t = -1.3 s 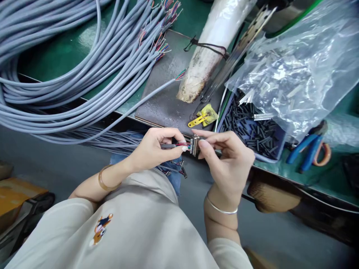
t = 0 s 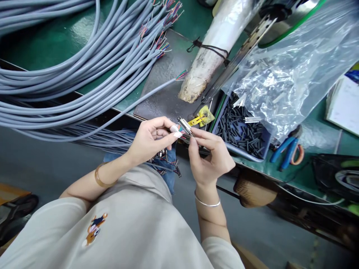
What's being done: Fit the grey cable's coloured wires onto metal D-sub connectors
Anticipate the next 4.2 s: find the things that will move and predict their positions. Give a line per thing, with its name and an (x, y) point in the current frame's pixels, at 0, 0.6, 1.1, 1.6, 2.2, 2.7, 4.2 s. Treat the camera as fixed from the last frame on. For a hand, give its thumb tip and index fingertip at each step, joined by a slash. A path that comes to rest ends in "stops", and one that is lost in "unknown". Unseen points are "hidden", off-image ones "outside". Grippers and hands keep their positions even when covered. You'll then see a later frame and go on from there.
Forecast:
grey cable with coloured wires: (173, 132) (171, 127) (175, 123) (175, 123) (179, 122) (179, 118) (170, 153)
metal D-sub connector: (185, 127) (188, 118) (190, 115) (190, 115) (192, 116) (190, 114) (188, 149)
thin silver solder wire: (210, 111) (214, 106) (212, 105) (213, 105) (214, 103) (214, 102) (253, 144)
left hand: (186, 136)/(175, 135) (182, 126)/(175, 128) (185, 122)/(180, 125) (186, 122)/(179, 125) (187, 129)/(187, 130) (182, 123)/(185, 130) (168, 156)/(169, 155)
right hand: (190, 139)/(191, 141) (189, 134)/(191, 139) (191, 131)/(194, 134) (188, 132)/(192, 136) (193, 130)/(196, 133) (191, 129)/(194, 132) (234, 176)/(229, 175)

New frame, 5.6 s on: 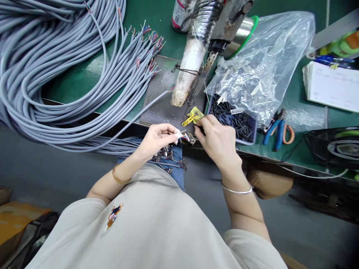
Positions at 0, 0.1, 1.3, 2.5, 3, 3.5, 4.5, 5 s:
grey cable with coloured wires: (178, 137) (180, 136) (182, 138) (178, 133) (174, 126) (175, 118) stops
metal D-sub connector: (190, 138) (191, 138) (194, 140) (188, 129) (183, 123) (185, 116) stops
thin silver solder wire: (207, 101) (208, 103) (209, 112) (201, 115) (204, 111) (204, 101) (204, 99) (201, 100)
left hand: (186, 137)/(179, 136) (186, 137)/(180, 137) (187, 137)/(186, 135) (182, 137)/(177, 137) (183, 127)/(176, 130) (185, 120)/(178, 123) stops
right hand: (198, 126)/(198, 126) (204, 125)/(204, 127) (199, 137)/(197, 130) (210, 138)/(214, 133) (189, 134)/(190, 137) (191, 127)/(193, 130) (189, 121)/(188, 122) (188, 123)/(188, 125)

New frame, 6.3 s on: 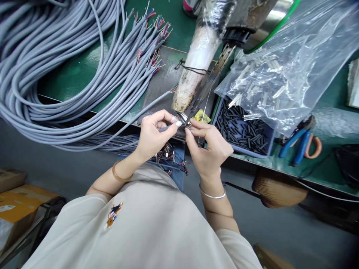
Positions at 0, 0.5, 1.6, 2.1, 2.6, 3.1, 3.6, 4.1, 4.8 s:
grey cable with coloured wires: (174, 123) (172, 128) (177, 146) (172, 149) (167, 147) (165, 147) (164, 148) hidden hidden
metal D-sub connector: (184, 120) (185, 121) (186, 147) (184, 152) (179, 147) (176, 147) (174, 149) hidden hidden
grey cable with coloured wires: (166, 93) (166, 93) (166, 93) (166, 93) (166, 93) (166, 93) (166, 93) (163, 94) (176, 142)
thin silver solder wire: (205, 106) (206, 106) (200, 116) (208, 125) (227, 130) (228, 135) (221, 102) (235, 119) (211, 120)
left hand: (181, 124)/(176, 126) (182, 125)/(176, 128) (184, 144)/(180, 150) (181, 148)/(174, 150) (175, 145)/(169, 147) (173, 144)/(167, 146) (170, 145)/(166, 149) (164, 101)/(164, 93) (185, 147)/(181, 140)
right hand: (187, 131)/(189, 135) (187, 133)/(189, 138) (190, 138)/(193, 141) (211, 143)/(211, 142) (235, 156)/(256, 144) (234, 159)/(226, 149) (188, 125)/(187, 121) (238, 145)/(231, 135) (191, 144)/(188, 146)

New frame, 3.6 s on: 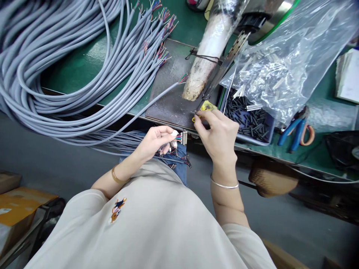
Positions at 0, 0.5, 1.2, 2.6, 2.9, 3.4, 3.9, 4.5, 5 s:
grey cable with coloured wires: (174, 86) (171, 86) (187, 131) (183, 135) stops
thin silver solder wire: (229, 91) (248, 103) (222, 107) (218, 107) (216, 108) (214, 109) stops
left hand: (181, 135)/(175, 139) (172, 93)/(171, 85) (198, 134)/(192, 129) (194, 137)/(190, 137) (194, 138)/(191, 139) (195, 138)/(192, 136) (192, 137)/(195, 136) (197, 140)/(191, 136) (194, 137)/(190, 135)
right hand: (196, 115)/(194, 113) (252, 128)/(244, 119) (202, 132)/(199, 134) (197, 132)/(195, 133) (198, 133)/(198, 138) (202, 133)/(202, 135) (198, 133)/(199, 136) stops

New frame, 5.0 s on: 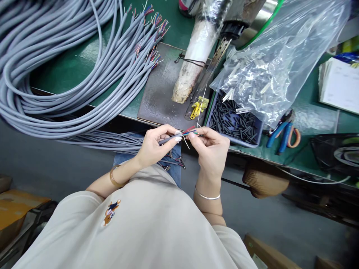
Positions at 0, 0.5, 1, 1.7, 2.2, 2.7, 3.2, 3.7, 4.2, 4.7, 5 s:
grey cable with coloured wires: (174, 137) (174, 136) (175, 136) (174, 138) (174, 138) (179, 142) (175, 140) stops
left hand: (183, 139)/(180, 137) (182, 138)/(180, 137) (179, 138)/(183, 138) (179, 139)/(179, 137) (180, 140)/(182, 139) (177, 145)/(184, 144) (177, 141)/(180, 139) (178, 142)/(183, 141) (183, 142)/(183, 138) (180, 143)/(183, 142) (182, 145)/(183, 141)
right hand: (187, 133)/(189, 137) (188, 134)/(188, 136) (188, 135)/(188, 137) (185, 136)/(187, 136) (185, 135)/(187, 134) (188, 143)/(188, 144) (185, 137)/(186, 140) (188, 138)/(188, 138) (185, 138)/(186, 142) (186, 137)/(186, 138) (184, 140)/(185, 143)

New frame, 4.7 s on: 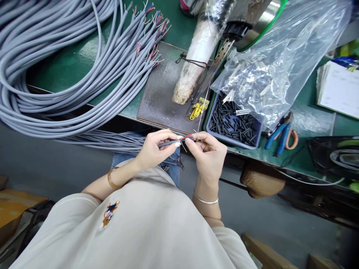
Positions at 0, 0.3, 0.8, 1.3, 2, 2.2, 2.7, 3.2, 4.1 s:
grey cable with coloured wires: (174, 141) (175, 141) (172, 140) (175, 144) (172, 137) (172, 138) (165, 140) (168, 143) (170, 132)
thin silver solder wire: (201, 115) (201, 115) (206, 115) (198, 117) (199, 117) (198, 117) (196, 115) (200, 117) (261, 88)
left hand: (180, 144)/(183, 143) (182, 146)/(183, 142) (177, 142)/(171, 144) (185, 149)/(175, 150) (178, 136)/(171, 140) (179, 136)/(172, 139) (168, 141)/(162, 143) (176, 144)/(166, 144) (179, 133)/(171, 136)
right hand: (186, 138)/(186, 139) (184, 141)/(185, 144) (203, 137)/(196, 143) (186, 145)/(184, 148) (182, 142)/(180, 145) (184, 141)/(181, 141) (177, 142)/(174, 140) (175, 144)/(173, 145) (237, 116)/(244, 118)

